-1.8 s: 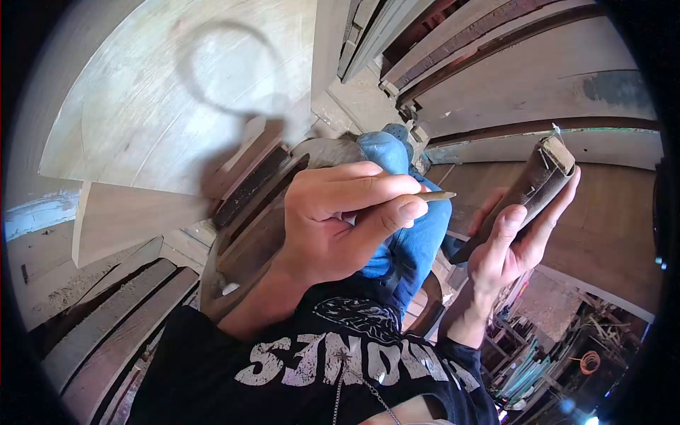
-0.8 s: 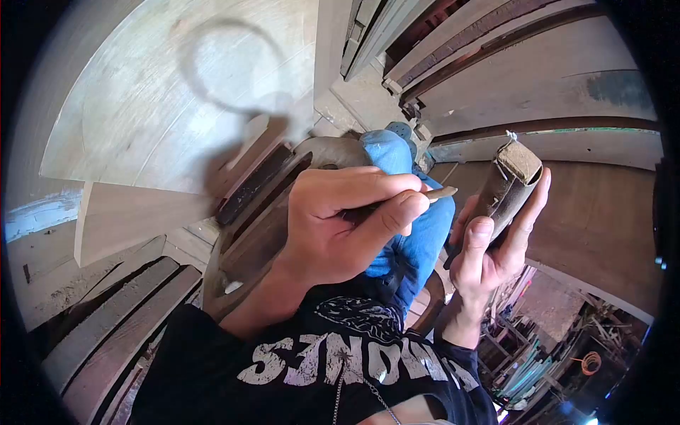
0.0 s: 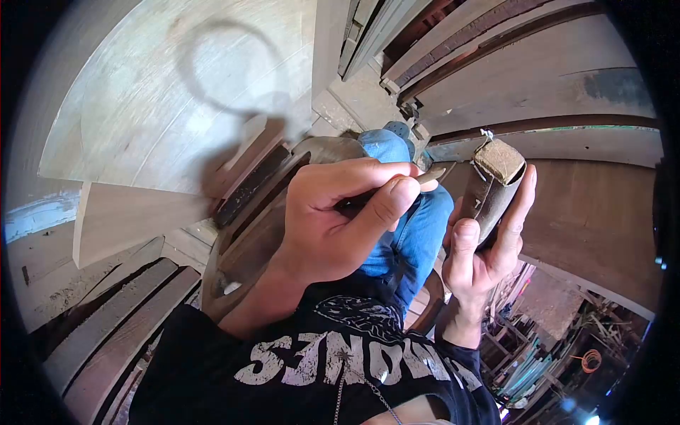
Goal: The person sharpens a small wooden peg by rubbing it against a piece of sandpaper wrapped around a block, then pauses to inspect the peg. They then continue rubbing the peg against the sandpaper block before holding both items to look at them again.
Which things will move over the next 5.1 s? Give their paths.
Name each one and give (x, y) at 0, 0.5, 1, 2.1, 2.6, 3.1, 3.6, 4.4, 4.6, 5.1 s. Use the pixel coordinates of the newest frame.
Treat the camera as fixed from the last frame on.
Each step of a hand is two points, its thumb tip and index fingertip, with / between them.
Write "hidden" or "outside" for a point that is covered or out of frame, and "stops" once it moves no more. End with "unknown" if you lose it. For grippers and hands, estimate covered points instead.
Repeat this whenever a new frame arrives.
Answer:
small wooden peg: (427, 176) (423, 172) (426, 172) (419, 168) (413, 161) (378, 178) (359, 204) (364, 196) stops
sandpaper-wrapped wooden block: (490, 194) (481, 202) (480, 202) (450, 166) (446, 169) (398, 185) (381, 210) (398, 209) (381, 207) (383, 203)
left hand: (407, 188)/(413, 174) (405, 179)/(415, 177) (401, 185)/(408, 166) (399, 177)/(403, 167) (391, 172)/(394, 162) (371, 188)/(368, 181) (346, 212)/(349, 200) (346, 207)/(358, 191) (347, 203)/(359, 186) (348, 205)/(355, 190)
right hand: (461, 217)/(532, 163) (435, 228)/(496, 165) (446, 223)/(529, 173) (429, 185)/(466, 136) (416, 187)/(456, 137) (388, 198)/(412, 158) (369, 223)/(390, 184) (388, 224)/(412, 186) (371, 226)/(392, 187) (372, 217)/(395, 179)

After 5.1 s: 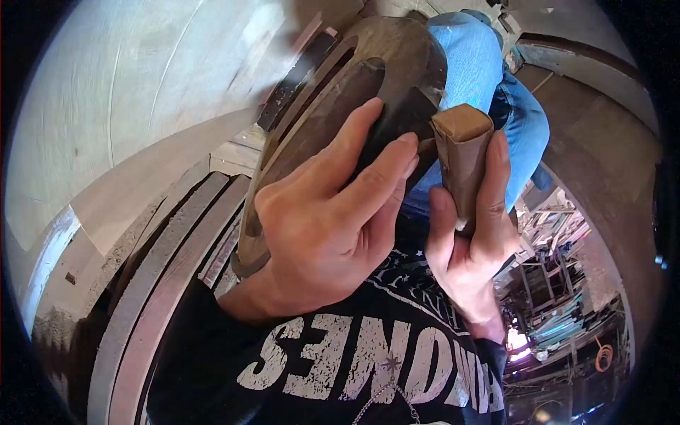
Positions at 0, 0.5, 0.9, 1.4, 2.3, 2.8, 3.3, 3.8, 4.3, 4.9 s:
small wooden peg: (424, 143) (422, 147) (421, 143) (406, 123) (413, 129) (416, 130) (422, 137) stops
sandpaper-wrapped wooden block: (463, 165) (484, 175) (493, 175) (483, 168) (473, 148) (456, 149) (459, 157) (458, 156) (455, 155) (457, 167)
left hand: (391, 161)/(407, 134) (384, 163)/(402, 137) (393, 161)/(403, 142) (391, 141)/(386, 131) (402, 145)/(399, 137) (404, 148)/(400, 136) (411, 152)/(408, 141) (405, 150)/(395, 143) stops
right hand: (438, 183)/(494, 120) (457, 201)/(519, 142) (467, 194)/(515, 131) (467, 185)/(505, 116) (459, 173)/(489, 97) (447, 172)/(475, 105) (440, 175)/(477, 108) (448, 174)/(480, 110) (442, 171)/(483, 108) (442, 179)/(485, 115)

